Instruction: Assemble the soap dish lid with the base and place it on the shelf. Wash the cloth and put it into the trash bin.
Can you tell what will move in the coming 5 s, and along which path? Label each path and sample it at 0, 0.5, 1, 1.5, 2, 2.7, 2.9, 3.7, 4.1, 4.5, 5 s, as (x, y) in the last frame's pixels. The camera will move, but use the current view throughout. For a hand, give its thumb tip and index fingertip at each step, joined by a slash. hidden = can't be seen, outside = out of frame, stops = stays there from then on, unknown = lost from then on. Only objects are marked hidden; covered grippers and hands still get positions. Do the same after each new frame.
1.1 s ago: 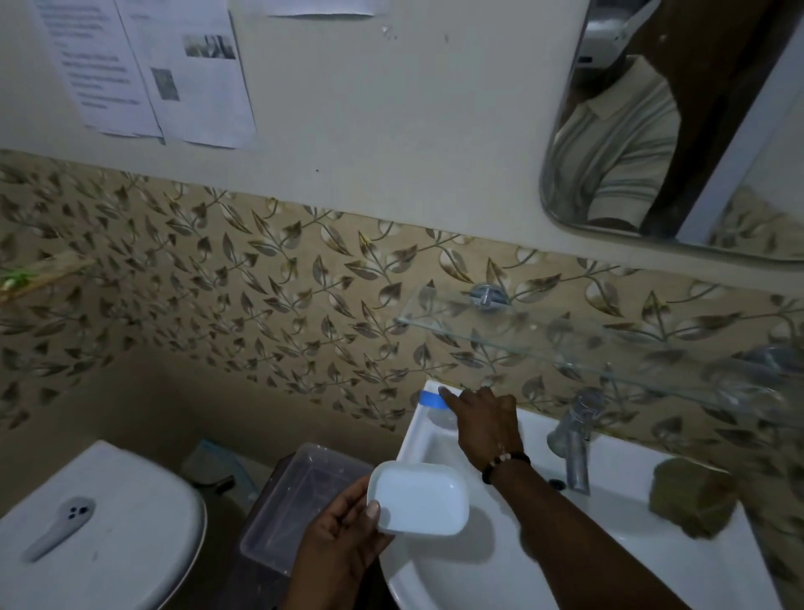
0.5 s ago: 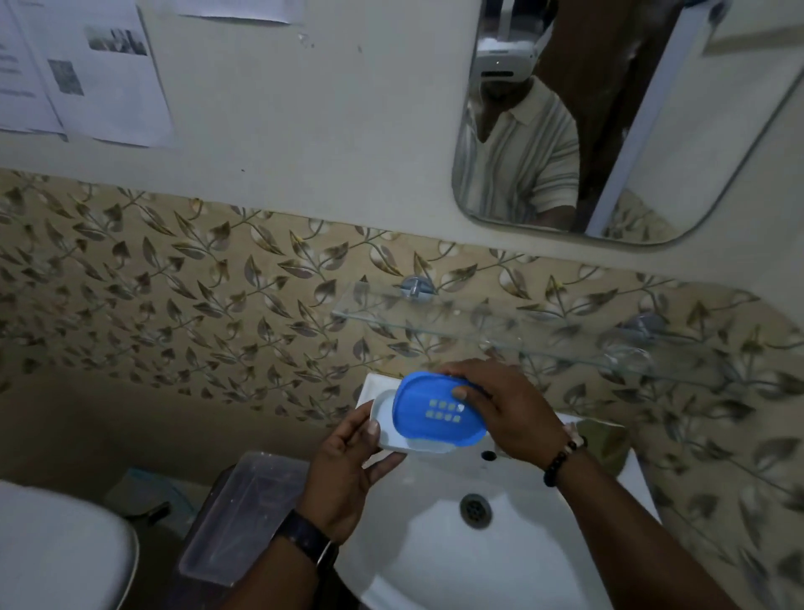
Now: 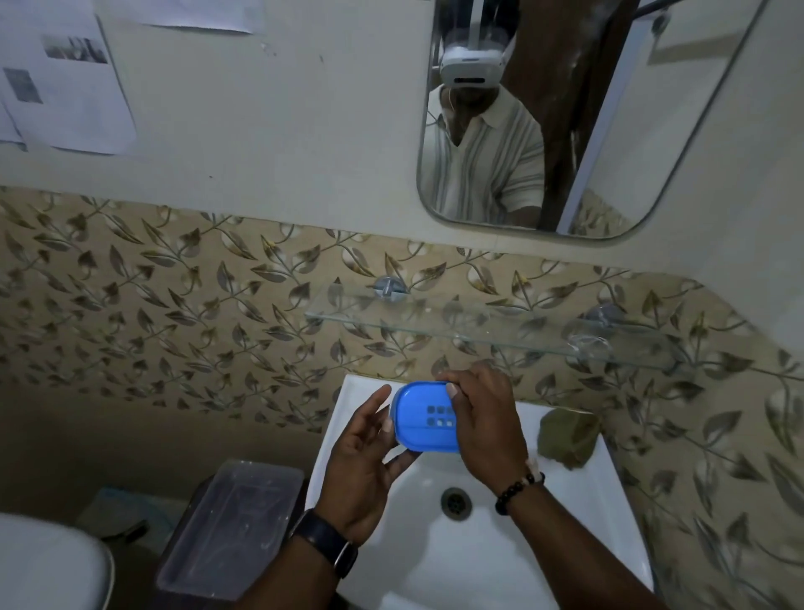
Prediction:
white soap dish lid: (392, 416) (413, 400) (438, 382) (443, 381) (445, 373) (452, 380) (452, 374) (495, 301) (496, 308) stops
blue soap dish base: (430, 416) (429, 422) (440, 418) (445, 411) (443, 407) (450, 411) (451, 407) (492, 326) (493, 332) stops
left hand: (396, 420)/(392, 390) (418, 427)/(403, 395) (411, 405)/(394, 363) (437, 400)/(414, 361) (436, 397)/(403, 340) (432, 404)/(412, 353) (439, 401)/(413, 351) (488, 319)/(469, 276) (488, 324)/(464, 279) (544, 433)/(560, 404) (556, 465)/(573, 421)
right hand: (459, 384)/(442, 383) (453, 391)/(442, 387) (451, 424)/(456, 372) (469, 420)/(466, 364) (472, 397)/(472, 355) (487, 402)/(483, 358) (469, 420)/(481, 353) (505, 329)/(516, 289) (504, 335)/(524, 290) (547, 420)/(560, 381) (566, 465)/(585, 417)

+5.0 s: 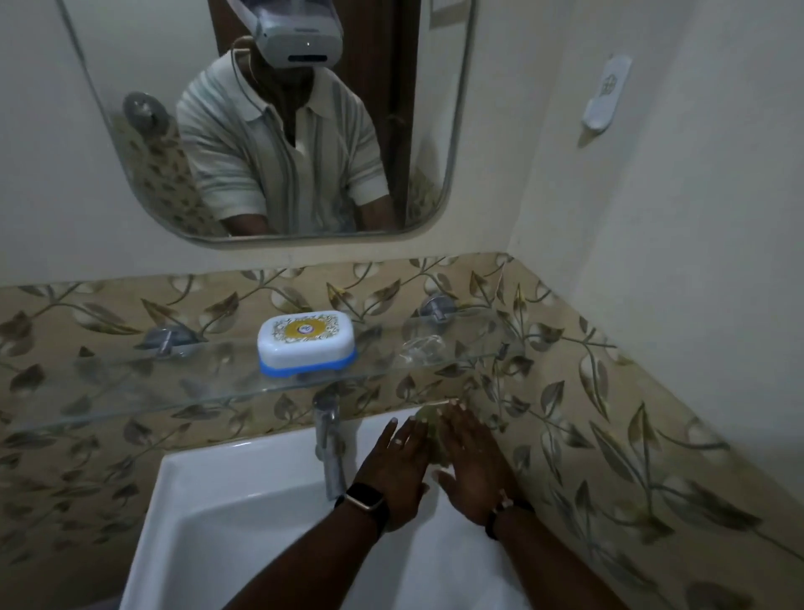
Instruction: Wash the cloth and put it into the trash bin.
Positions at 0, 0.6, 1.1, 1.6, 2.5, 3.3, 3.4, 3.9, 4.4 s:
olive green cloth: (433, 430) (449, 410) (454, 439) (154, 521) outside outside outside outside outside
left hand: (427, 477)/(434, 423) (423, 443)/(436, 429) (425, 439)/(433, 425) (183, 462)/(193, 444) outside outside outside outside outside
right hand: (436, 473)/(444, 415) (446, 474)/(444, 430) (462, 449)/(456, 430) (298, 424)/(290, 420) outside outside outside outside outside

